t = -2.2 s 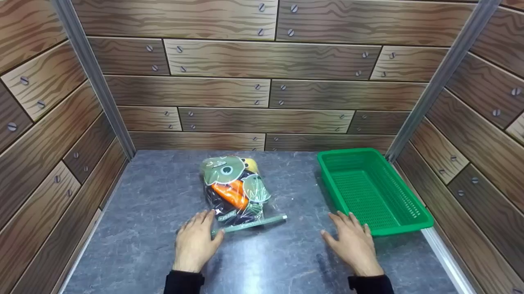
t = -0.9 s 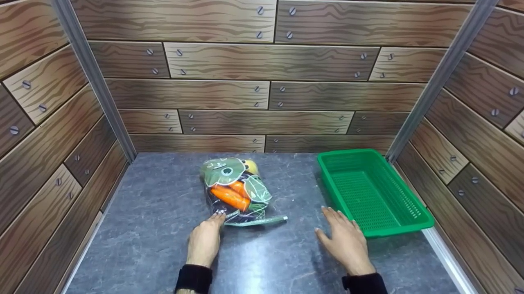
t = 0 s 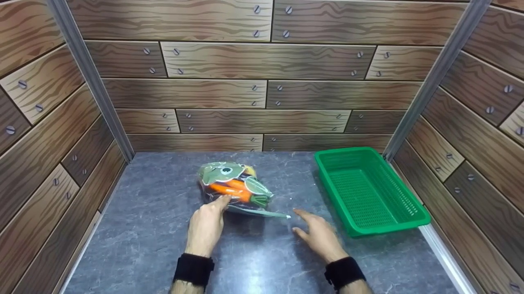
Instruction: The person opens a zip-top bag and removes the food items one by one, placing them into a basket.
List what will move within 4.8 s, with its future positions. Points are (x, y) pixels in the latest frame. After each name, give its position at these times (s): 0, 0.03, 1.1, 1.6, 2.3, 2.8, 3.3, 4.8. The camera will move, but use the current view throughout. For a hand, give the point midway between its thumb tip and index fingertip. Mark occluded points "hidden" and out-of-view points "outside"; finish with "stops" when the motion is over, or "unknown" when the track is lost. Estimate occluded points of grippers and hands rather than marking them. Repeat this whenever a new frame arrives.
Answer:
clear zip-top bag with green print: (235, 189) (235, 189) (246, 189) (252, 192) (257, 198) (259, 199) (270, 202) (273, 205)
left hand: (238, 204) (238, 204) (238, 191) (232, 178) (229, 173) (245, 175) (285, 181) (295, 177)
right hand: (301, 221) (300, 221) (307, 199) (310, 179) (312, 173) (307, 175) (304, 177) (304, 180)

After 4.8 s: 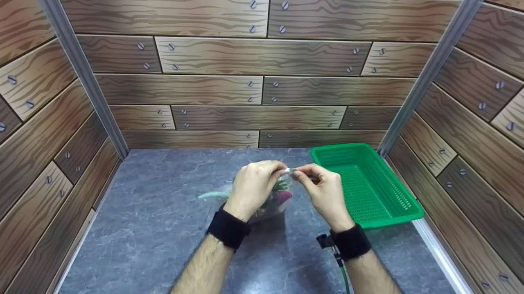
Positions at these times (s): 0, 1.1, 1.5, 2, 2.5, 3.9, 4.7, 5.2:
clear zip-top bag with green print: (270, 200) (260, 193) (259, 192) (259, 191) (259, 192) (264, 196) (258, 196) (254, 195)
left hand: (292, 173) (253, 170) (240, 168) (229, 165) (228, 169) (261, 167) (257, 160) (253, 162)
right hand: (301, 175) (312, 172) (316, 172) (319, 172) (319, 173) (314, 177) (298, 203) (295, 206)

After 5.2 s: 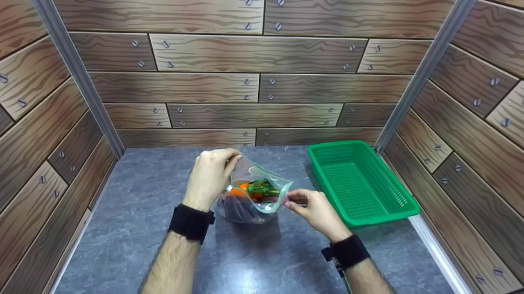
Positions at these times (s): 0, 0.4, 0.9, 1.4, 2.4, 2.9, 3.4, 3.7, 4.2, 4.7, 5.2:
clear zip-top bag with green print: (251, 193) (245, 192) (238, 196) (239, 198) (237, 200) (233, 199) (232, 199) (231, 201) (226, 205) (223, 212) (222, 211)
left hand: (250, 160) (244, 164) (236, 171) (242, 172) (244, 172) (245, 176) (245, 181) (246, 184) (244, 191) (246, 195) (241, 187)
right hand: (292, 203) (285, 198) (272, 202) (282, 196) (259, 200) (259, 196) (260, 198) (261, 200) (255, 206) (257, 212) (265, 208)

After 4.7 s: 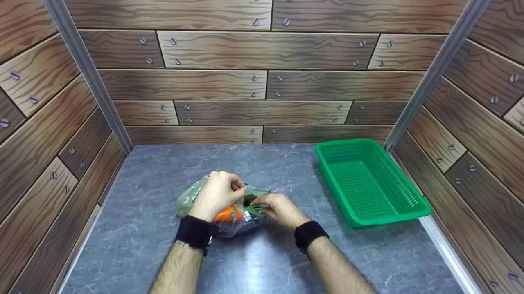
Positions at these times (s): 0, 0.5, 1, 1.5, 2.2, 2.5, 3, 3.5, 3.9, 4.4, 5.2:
orange carrot with green top: (228, 214) (238, 212) (254, 202) (276, 191) (313, 167) (328, 158) (347, 162) (353, 176) (354, 183) (353, 189) (350, 199)
left hand: (253, 193) (248, 185) stops
right hand: (264, 210) (271, 207) (287, 198) (311, 188) (347, 170) (360, 166) (375, 172) (380, 183) (379, 190) (378, 199) (365, 213)

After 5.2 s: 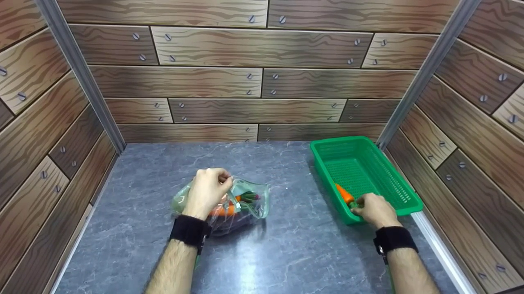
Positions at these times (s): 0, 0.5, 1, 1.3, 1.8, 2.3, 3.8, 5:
orange carrot with green top: (346, 195) (336, 197) (330, 195) stops
right hand: (359, 209) (346, 210) (339, 203) (329, 190) (308, 192) (288, 197) (254, 199) (259, 207)

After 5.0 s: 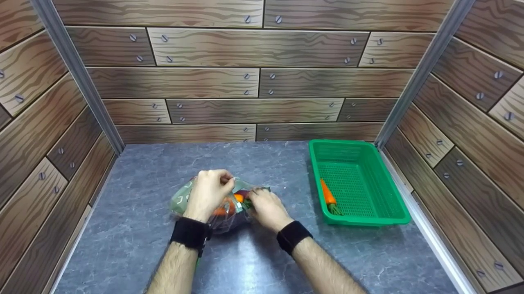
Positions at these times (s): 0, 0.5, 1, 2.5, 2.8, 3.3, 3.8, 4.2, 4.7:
orange carrot with green top: (238, 198) (239, 199) (245, 198) (280, 183) (291, 178) (307, 172) (327, 166) (342, 168) (353, 177)
right hand: (257, 207) (260, 206) (268, 200) (308, 185) (318, 182) (334, 177) (354, 174) (369, 178) (378, 187)

